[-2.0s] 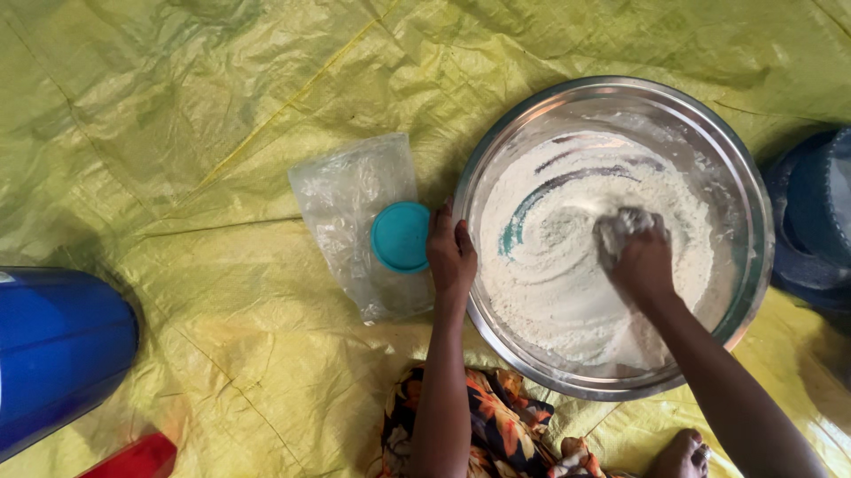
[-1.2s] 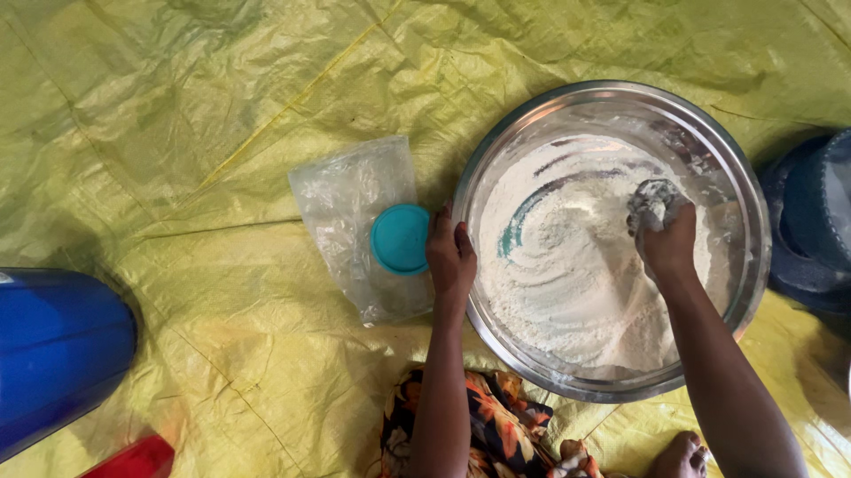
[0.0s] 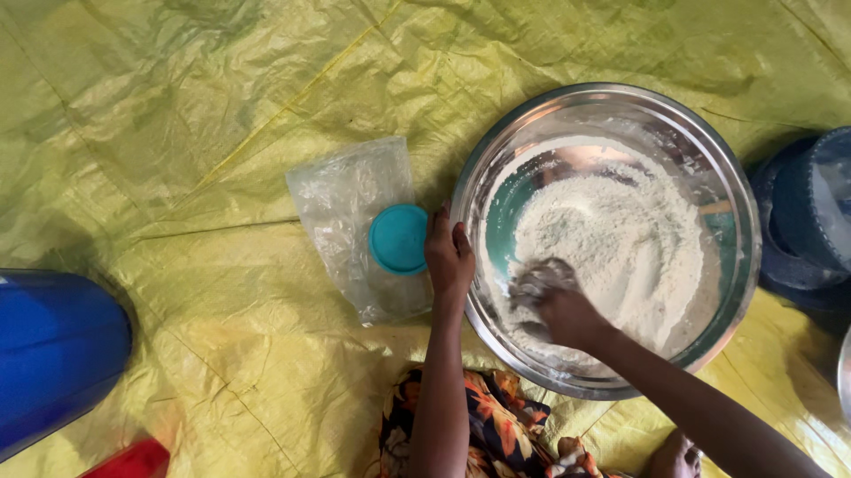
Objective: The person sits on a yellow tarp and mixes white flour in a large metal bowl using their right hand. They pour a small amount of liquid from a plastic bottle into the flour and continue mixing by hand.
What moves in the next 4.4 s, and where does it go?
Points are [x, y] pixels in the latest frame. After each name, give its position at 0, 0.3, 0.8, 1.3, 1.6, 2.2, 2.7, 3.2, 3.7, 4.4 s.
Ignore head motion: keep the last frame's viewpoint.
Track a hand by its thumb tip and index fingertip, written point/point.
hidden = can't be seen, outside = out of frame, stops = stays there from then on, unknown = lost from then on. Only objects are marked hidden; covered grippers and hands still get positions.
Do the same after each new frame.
right hand: [522, 321]/[512, 294] [597, 253]/[603, 246] [640, 200]/[632, 222] [643, 187]/[646, 176] [545, 154]/[557, 148] [547, 261]/[550, 250] [607, 254]/[600, 243] [665, 196]/[649, 214] [620, 264]/[621, 246] [662, 200]/[648, 221]

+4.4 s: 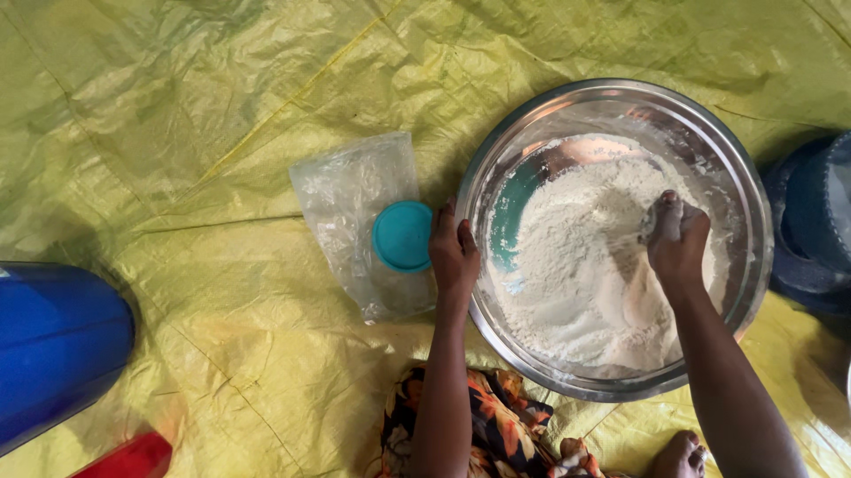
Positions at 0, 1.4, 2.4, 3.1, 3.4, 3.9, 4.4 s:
right hand: [668, 202]/[653, 222] [588, 246]/[581, 232] [650, 193]/[652, 184] [514, 286]/[513, 256] [557, 243]/[563, 247] [622, 206]/[614, 220] [664, 204]/[663, 198]

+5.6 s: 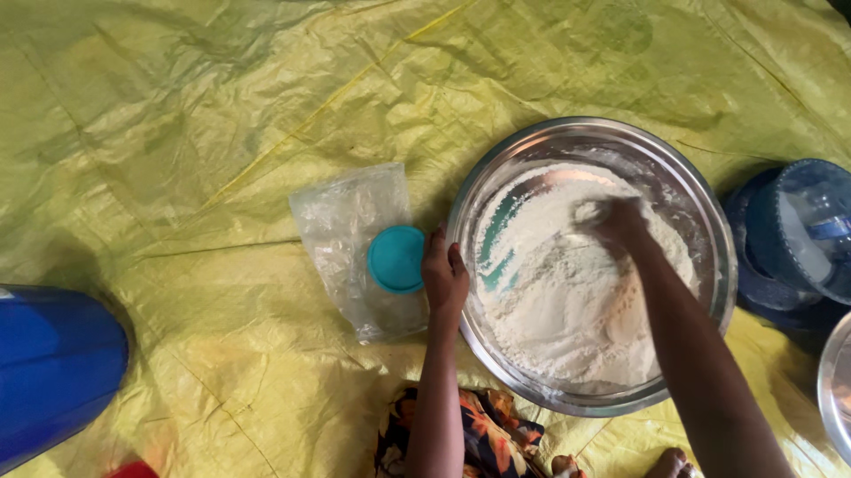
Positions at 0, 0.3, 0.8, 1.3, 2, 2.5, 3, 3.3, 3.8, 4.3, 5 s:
right hand: [570, 233]/[583, 208] [575, 234]/[595, 225] [520, 268]/[516, 240] [589, 218]/[599, 219] [625, 189]/[627, 180] [478, 288]/[482, 264] [568, 283]/[562, 251] [609, 229]/[604, 226] [593, 260]/[584, 250] [555, 252]/[557, 244] [589, 290]/[585, 273]

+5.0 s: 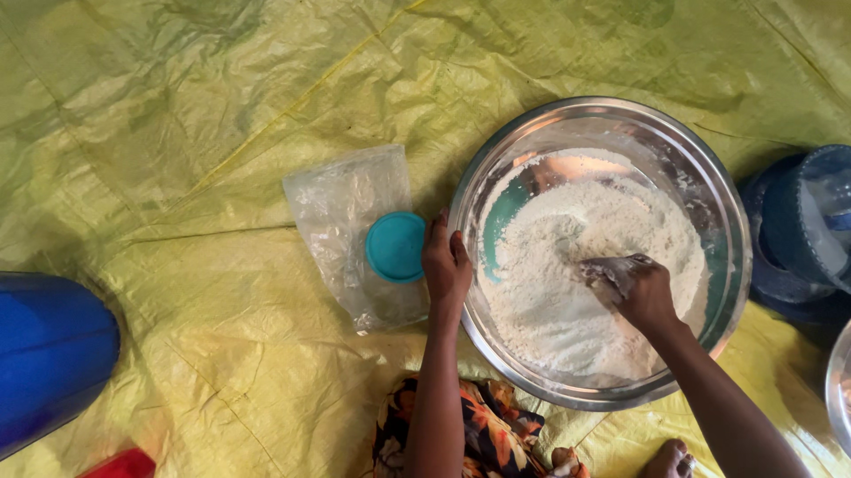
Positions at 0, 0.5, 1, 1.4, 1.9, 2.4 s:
right hand: [590, 282]/[587, 264] [495, 317]/[493, 253] [569, 234]/[605, 187] [528, 293]/[531, 239] [570, 241]/[575, 222] [608, 218]/[611, 217]

